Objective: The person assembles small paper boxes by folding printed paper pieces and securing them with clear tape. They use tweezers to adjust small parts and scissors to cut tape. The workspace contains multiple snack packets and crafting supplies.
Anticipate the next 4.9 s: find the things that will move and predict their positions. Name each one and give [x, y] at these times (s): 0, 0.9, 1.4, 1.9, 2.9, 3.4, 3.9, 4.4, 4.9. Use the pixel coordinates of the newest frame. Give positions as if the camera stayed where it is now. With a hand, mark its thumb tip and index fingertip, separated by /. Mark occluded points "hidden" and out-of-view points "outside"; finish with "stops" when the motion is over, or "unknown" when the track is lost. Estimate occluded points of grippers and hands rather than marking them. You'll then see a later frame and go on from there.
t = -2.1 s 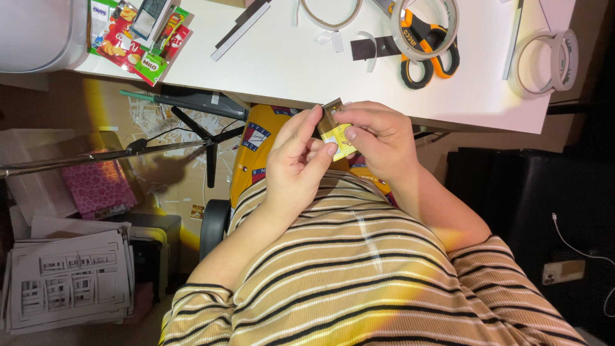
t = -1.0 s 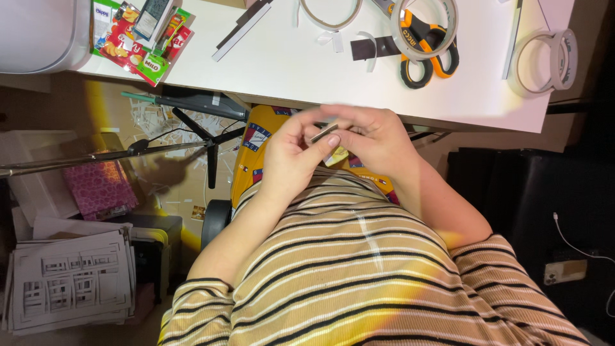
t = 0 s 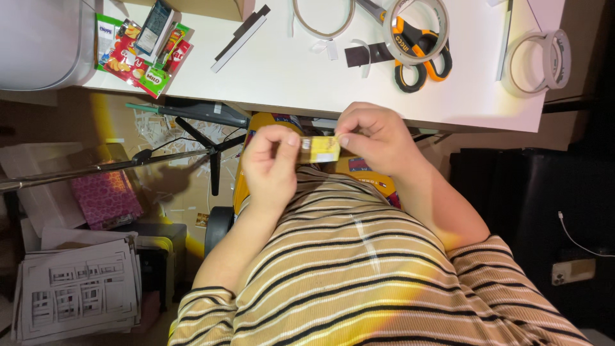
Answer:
small yellow and brown paper packet: [320, 149] [308, 132] [308, 141] [299, 135] [332, 137] [334, 153] [330, 138] [322, 125] [302, 122]
left hand: [293, 132]/[298, 141] [281, 129]/[292, 137] [287, 129]/[307, 109] [279, 128]/[301, 100] [313, 135]/[316, 143] [317, 139]/[315, 154] [308, 126]/[312, 139] [298, 123]/[307, 140] [292, 134]/[306, 104]
right hand: [341, 137]/[338, 140] [360, 123]/[357, 88] [323, 139]/[318, 132] [310, 155]/[310, 150] [341, 134]/[342, 119] [337, 146]/[347, 109] [343, 126]/[342, 107] [333, 126]/[332, 118] [303, 147]/[318, 132]

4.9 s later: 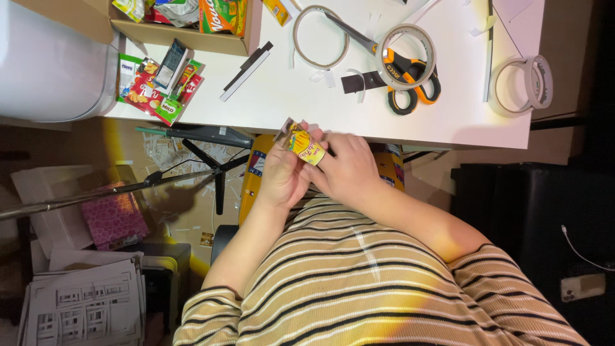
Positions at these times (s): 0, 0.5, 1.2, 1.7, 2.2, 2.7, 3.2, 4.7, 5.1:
small yellow and brown paper packet: [302, 142] [297, 145] [302, 141] [305, 151] [282, 148] [289, 158] [295, 161] stops
small piece of double-sided tape: [330, 80] [330, 80] [330, 80] [330, 80] [329, 78] [320, 134] [325, 159] [314, 150] [313, 147]
left hand: [292, 154]/[305, 126] [280, 146]/[304, 126] [286, 142]/[303, 121] [302, 161]/[309, 136] [283, 145]/[271, 118] [295, 147]/[293, 131] [319, 164]/[307, 127] [314, 157]/[286, 151] [311, 156]/[288, 157]
right hand: [303, 165]/[316, 152] [301, 183]/[315, 176] [301, 184]/[311, 174] [312, 172]/[320, 167] [330, 104]/[334, 77] [325, 136]/[323, 139] [330, 158]/[327, 162] [325, 155]/[317, 150] [317, 149]/[316, 151]

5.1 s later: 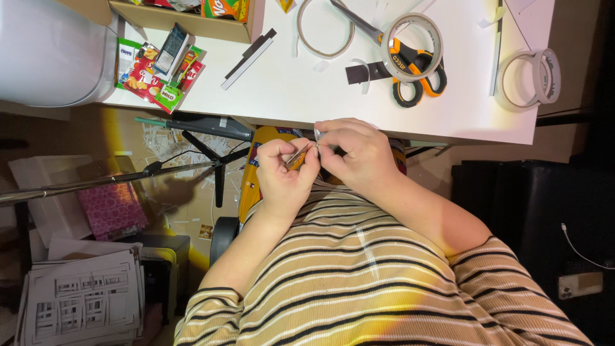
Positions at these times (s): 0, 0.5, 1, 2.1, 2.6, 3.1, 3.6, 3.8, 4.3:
small yellow and brown paper packet: [298, 158] [298, 158] [283, 148] [284, 141] [278, 138] [287, 138] stops
small piece of double-sided tape: [317, 140] [322, 147] [314, 142] [334, 139] [319, 154] [298, 148] [298, 150] [299, 150] hidden
left hand: [314, 150]/[291, 150] [318, 152]/[289, 145] [306, 148]/[278, 130] [262, 128]/[288, 107] [259, 125]/[282, 107] [267, 126]/[282, 117] [271, 128]/[284, 120] stops
right hand: [321, 143]/[320, 145] [331, 150]/[333, 152] [354, 128]/[344, 125] [347, 138]/[347, 135] [327, 151]/[329, 150] [303, 147]/[305, 155] [307, 146]/[308, 150] [310, 151]/[311, 155] [305, 140]/[313, 150]

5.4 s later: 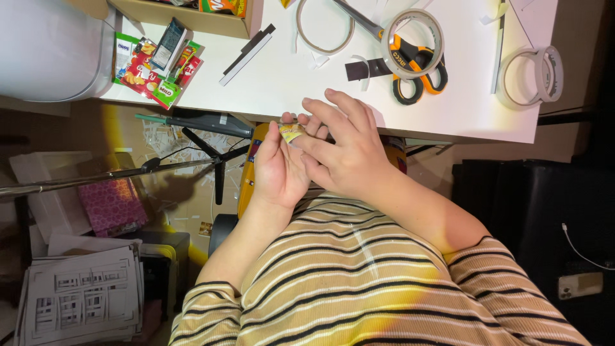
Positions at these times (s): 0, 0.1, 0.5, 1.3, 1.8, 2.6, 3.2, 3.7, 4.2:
small yellow and brown paper packet: [291, 132] [292, 132] [301, 135] [335, 121] [330, 130] [332, 127] [331, 132] [327, 138] [286, 116]
left hand: [274, 121]/[290, 114] [275, 123]/[289, 113] [282, 130]/[288, 116] [319, 145]/[312, 130] [318, 141]/[316, 153] [317, 142]/[311, 153] [314, 145]/[313, 140] [310, 138]/[311, 149] [289, 134]/[285, 128]
right hand: [302, 150]/[299, 140] [297, 150]/[299, 140] [298, 142]/[301, 135] [337, 121]/[336, 121] [333, 129]/[337, 136] [336, 125]/[338, 131] [333, 131]/[336, 136] [326, 135]/[330, 146] [379, 69]/[391, 36]

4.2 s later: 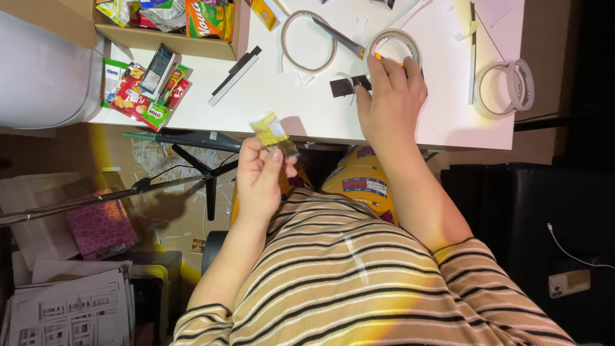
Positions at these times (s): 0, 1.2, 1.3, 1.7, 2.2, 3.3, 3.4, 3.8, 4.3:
small yellow and brown paper packet: [274, 136] [287, 165] [287, 168] [297, 155] [279, 148] [302, 191] [303, 194] [305, 207] [310, 198]
wide roll of tape: [395, 56] [428, 63] [431, 62] [420, 63] stops
white craft tweezers: [410, 13] [419, 9] [419, 10] [405, 50] [383, 95] [391, 148] [406, 156] [405, 210] [388, 235]
left hand: [277, 153]/[273, 147] [292, 163]/[280, 166] [292, 166]/[280, 169] [289, 174]/[288, 134] [282, 165]/[284, 137] [273, 190]/[325, 196] [270, 180]/[324, 211] [278, 216]/[332, 212] [287, 214]/[329, 192]
right hand: [361, 88]/[371, 57] [376, 37]/[388, 36] [388, 34]/[394, 30] [416, 61]/[417, 30] [365, 154]/[384, 72] [361, 139]/[367, 123] [369, 146]/[375, 127] [363, 204]/[367, 190] [340, 219]/[348, 210]

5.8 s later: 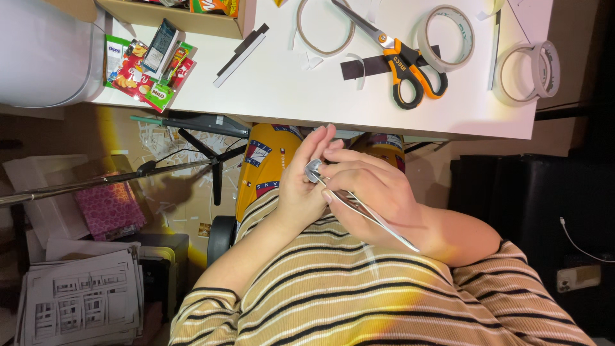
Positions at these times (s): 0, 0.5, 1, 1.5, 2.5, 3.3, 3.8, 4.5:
small yellow and brown paper packet: [313, 171] [308, 168] [311, 166] [315, 168] [314, 165] [311, 160] [306, 155] [300, 149]
white craft tweezers: [365, 211] [347, 214] [348, 209] [368, 190] [366, 182] [389, 155] [410, 146] [401, 154]
left hand: [341, 170]/[324, 130] [342, 168]/[316, 127] [338, 165]/[315, 124] [333, 172]/[321, 126] [326, 165]/[319, 125] [324, 163]/[312, 121] [314, 156]/[301, 119] [308, 150]/[295, 116]
right hand: [321, 190]/[326, 188] [312, 187]/[314, 186] [311, 181]/[310, 184] [326, 176]/[331, 179] [320, 174]/[330, 173] [340, 160]/[352, 161] [352, 157]/[366, 145] [349, 152]/[360, 154]

